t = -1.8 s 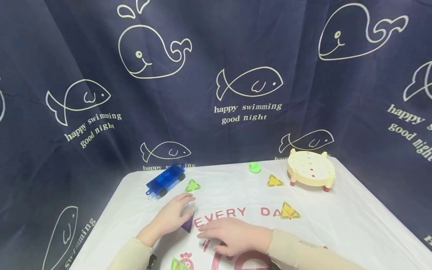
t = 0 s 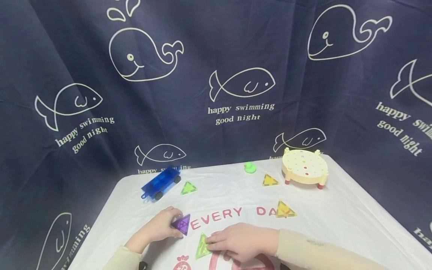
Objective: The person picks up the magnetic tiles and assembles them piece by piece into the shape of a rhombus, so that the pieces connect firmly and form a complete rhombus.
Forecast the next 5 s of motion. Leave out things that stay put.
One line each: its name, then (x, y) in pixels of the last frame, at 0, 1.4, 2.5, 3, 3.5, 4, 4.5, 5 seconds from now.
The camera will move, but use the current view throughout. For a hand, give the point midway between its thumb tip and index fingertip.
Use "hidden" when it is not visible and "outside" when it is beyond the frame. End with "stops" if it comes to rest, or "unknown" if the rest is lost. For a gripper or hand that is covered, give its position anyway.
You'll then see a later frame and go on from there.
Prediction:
purple triangular magnetic tile: (182, 224) (185, 223) (209, 207) (216, 201) (220, 200) (222, 201) (221, 202) (222, 198)
green triangular magnetic tile: (204, 247) (229, 218) (228, 214) (227, 212) (227, 211) (227, 210) (226, 210) (226, 207)
left hand: (186, 228) (187, 228) (211, 209) (215, 203) (219, 205) (223, 210) (217, 208) (195, 185)
right hand: (219, 253) (242, 223) (236, 215) (235, 213) (235, 211) stops

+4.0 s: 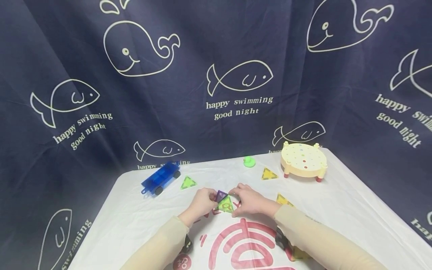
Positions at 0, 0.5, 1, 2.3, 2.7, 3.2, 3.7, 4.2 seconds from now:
purple triangular magnetic tile: (221, 196) (220, 197) (221, 193) (224, 187) stops
green triangular magnetic tile: (226, 205) (225, 205) (225, 201) (225, 197) stops
green triangular magnetic tile: (188, 182) (188, 182) (190, 181) (199, 200) (197, 202) (198, 200) (199, 199) (207, 200)
left hand: (222, 204) (216, 202) (194, 181) (203, 203) (202, 204) (204, 202) (204, 201) (210, 202)

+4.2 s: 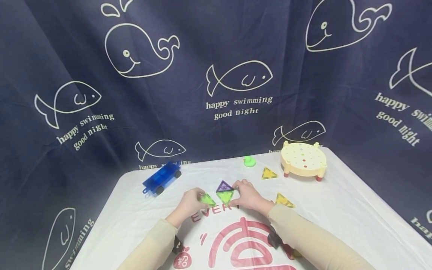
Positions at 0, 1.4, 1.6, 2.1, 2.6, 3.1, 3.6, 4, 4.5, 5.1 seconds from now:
purple triangular magnetic tile: (224, 187) (224, 187) (225, 187) (225, 187) (225, 188) (221, 190) (208, 194) stops
green triangular magnetic tile: (225, 196) (228, 196) (228, 196) (228, 196) (227, 197) (222, 199) (209, 202) stops
green triangular magnetic tile: (207, 200) (222, 196) (222, 196) (222, 194) (221, 193) (216, 195) (203, 198) stops
yellow triangular magnetic tile: (283, 200) (283, 200) (283, 200) (283, 200) (283, 200) (283, 200) (283, 200) (279, 202) (262, 200) (241, 197)
left hand: (210, 201) (221, 193) (223, 192) (225, 193) (228, 191) (222, 195) (208, 198) stops
right hand: (234, 197) (235, 198) (235, 198) (235, 198) (236, 198) (249, 191) (270, 199) (285, 214) (268, 214) (248, 209)

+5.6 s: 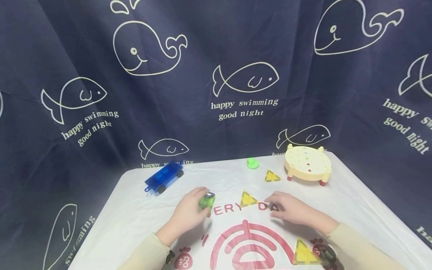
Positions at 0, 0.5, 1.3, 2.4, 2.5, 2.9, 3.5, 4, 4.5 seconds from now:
yellow triangular magnetic tile: (248, 200) (248, 200) (248, 200) (248, 201) (248, 201) (247, 201) (247, 201) (246, 204) (246, 208)
yellow triangular magnetic tile: (305, 254) (305, 256) (290, 236) (263, 194) (259, 194) (251, 192) (249, 193) (248, 196) (242, 199)
left hand: (213, 200) (242, 214) (248, 215) (247, 216) (247, 217) (247, 217) (248, 212) (248, 217) (248, 231)
right hand: (270, 209) (294, 239) (291, 237) (272, 200) (269, 199) (260, 197) (257, 198) (271, 189) (272, 182)

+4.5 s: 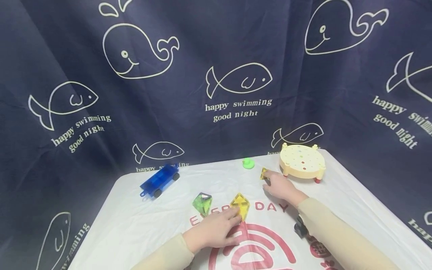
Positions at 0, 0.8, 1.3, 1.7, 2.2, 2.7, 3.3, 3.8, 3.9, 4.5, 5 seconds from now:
yellow triangular magnetic tile: (242, 208) (243, 199) (241, 196) stops
yellow triangular magnetic tile: (238, 200) (238, 192) (236, 190) stops
yellow triangular magnetic tile: (265, 174) (263, 183) (262, 191) (263, 192) (263, 191) (261, 192) (256, 193) (247, 193) (246, 193) stops
left hand: (245, 231) (250, 218) stops
right hand: (268, 181) (268, 193) (267, 203) (268, 194) (269, 194) (265, 194) (262, 193) (252, 193) (251, 193) (246, 191) (246, 190)

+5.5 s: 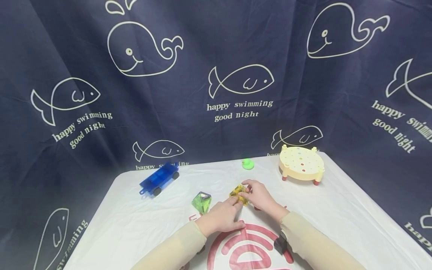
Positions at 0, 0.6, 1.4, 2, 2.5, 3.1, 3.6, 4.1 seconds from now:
purple triangular magnetic tile: (205, 196) (205, 196) (205, 195) (215, 192) (221, 190) stops
green triangular magnetic tile: (205, 205) (205, 205) (205, 204) (217, 200) (225, 198) stops
green triangular magnetic tile: (198, 203) (198, 203) (198, 202) (211, 198) (219, 195) stops
left hand: (248, 215) (221, 233) (204, 203) (218, 200) (226, 199) stops
right hand: (245, 189) (246, 196) (251, 198) (246, 197) (243, 197) (242, 197) stops

